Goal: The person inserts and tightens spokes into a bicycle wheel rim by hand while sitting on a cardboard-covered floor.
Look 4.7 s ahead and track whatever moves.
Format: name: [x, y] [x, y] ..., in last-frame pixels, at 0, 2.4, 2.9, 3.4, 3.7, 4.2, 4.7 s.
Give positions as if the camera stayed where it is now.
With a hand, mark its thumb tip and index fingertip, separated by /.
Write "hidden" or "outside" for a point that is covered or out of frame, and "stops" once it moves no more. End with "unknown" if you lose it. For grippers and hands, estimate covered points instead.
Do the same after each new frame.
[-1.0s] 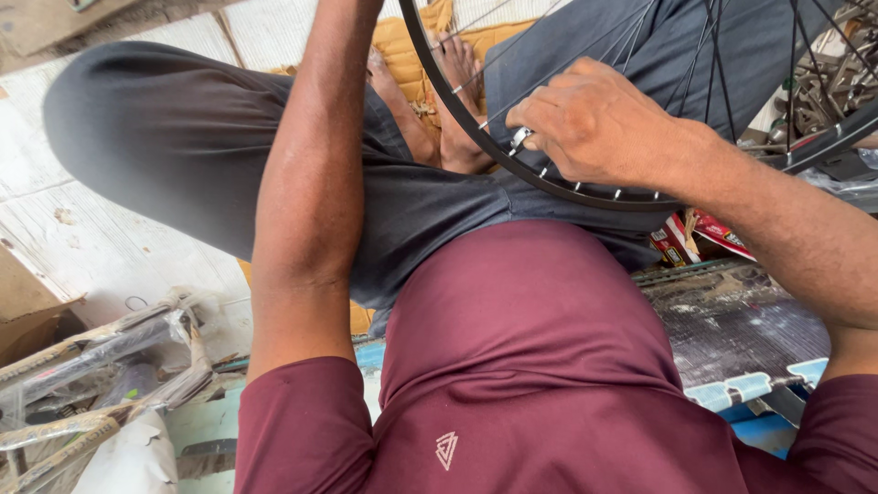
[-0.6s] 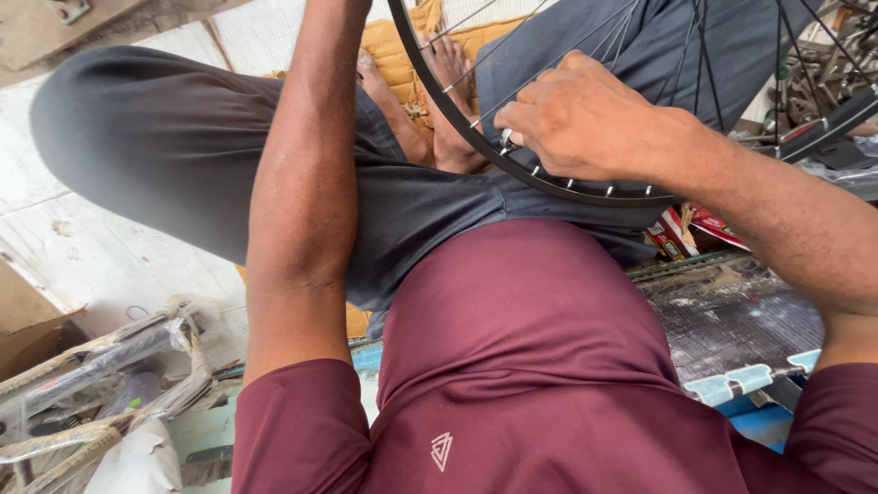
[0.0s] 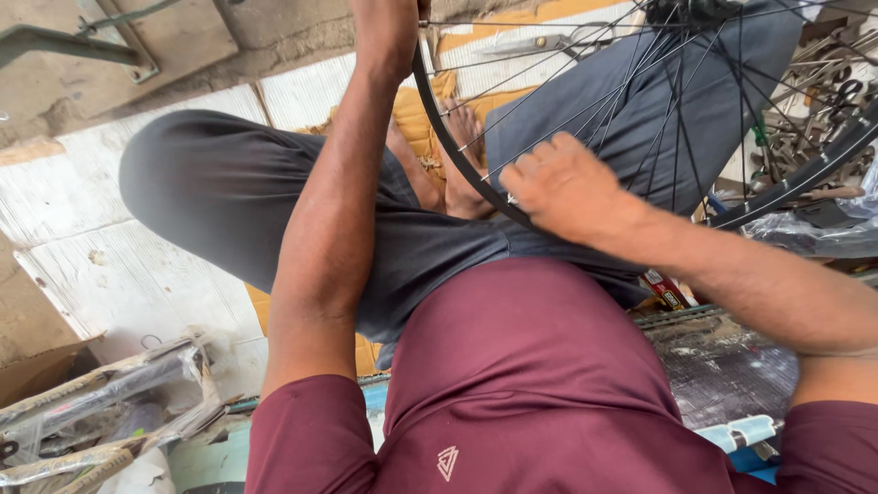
black spoked bicycle wheel: [672, 48] hidden hidden hidden [699, 20] [703, 5] outside
small round metal spoke wrench: [513, 198] [562, 188] [516, 220] [501, 195] [504, 184] [495, 184] hidden
right hand: [524, 186]/[524, 184] [573, 191]/[566, 188] [523, 227]/[517, 208] [512, 217]/[513, 201] [509, 200]/[503, 172] [502, 204]/[490, 171] [471, 125]/[473, 104]

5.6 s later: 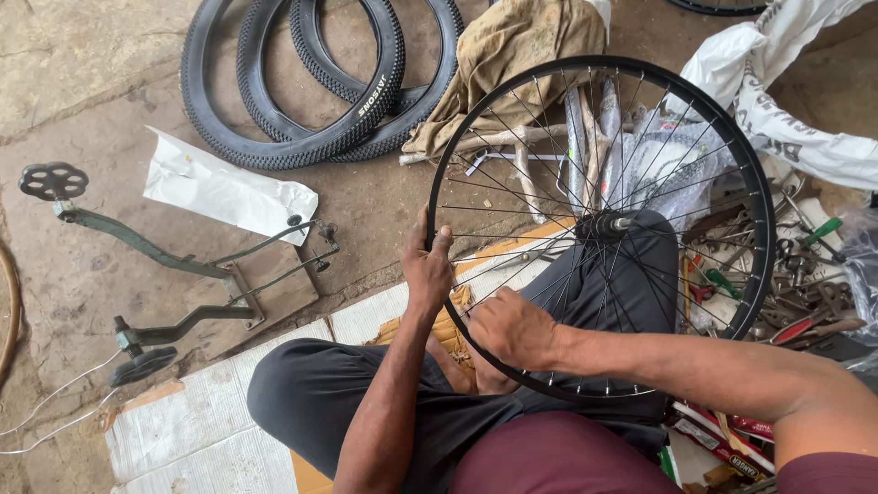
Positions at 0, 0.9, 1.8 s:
right hand: [484, 337]/[482, 325] [493, 340]/[482, 325] [504, 340]/[499, 331]

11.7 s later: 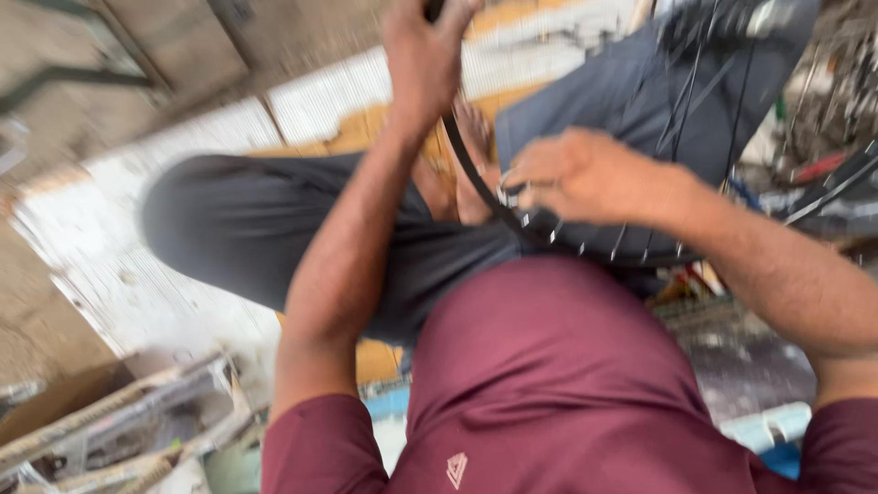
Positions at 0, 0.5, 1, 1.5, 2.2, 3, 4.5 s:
black spoked bicycle wheel: [693, 41] outside outside outside outside outside outside
small round metal spoke wrench: [510, 193] [502, 179] [493, 165] [487, 149] [485, 142] [490, 141] [493, 129]
left hand: [467, 16]/[448, 16] outside unknown
right hand: [522, 207]/[511, 190] [503, 172]/[505, 171] [501, 157]/[506, 156] [492, 149]/[495, 136] [498, 139]/[491, 131] [501, 143]/[495, 139] [495, 149]/[485, 118]

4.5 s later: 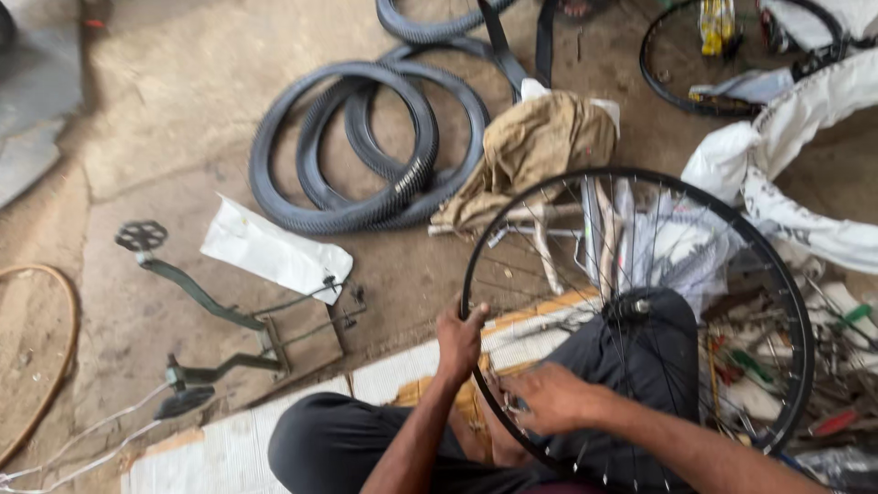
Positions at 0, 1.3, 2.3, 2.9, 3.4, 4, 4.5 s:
small round metal spoke wrench: [514, 402] [527, 416] hidden [517, 432] [522, 426] [520, 427] [516, 422]
right hand: [518, 418]/[508, 394] [526, 434]/[523, 420] [516, 423]/[518, 417] [528, 426]/[530, 419] [526, 441]/[508, 406] [526, 432]/[521, 416] [525, 430]/[514, 413]

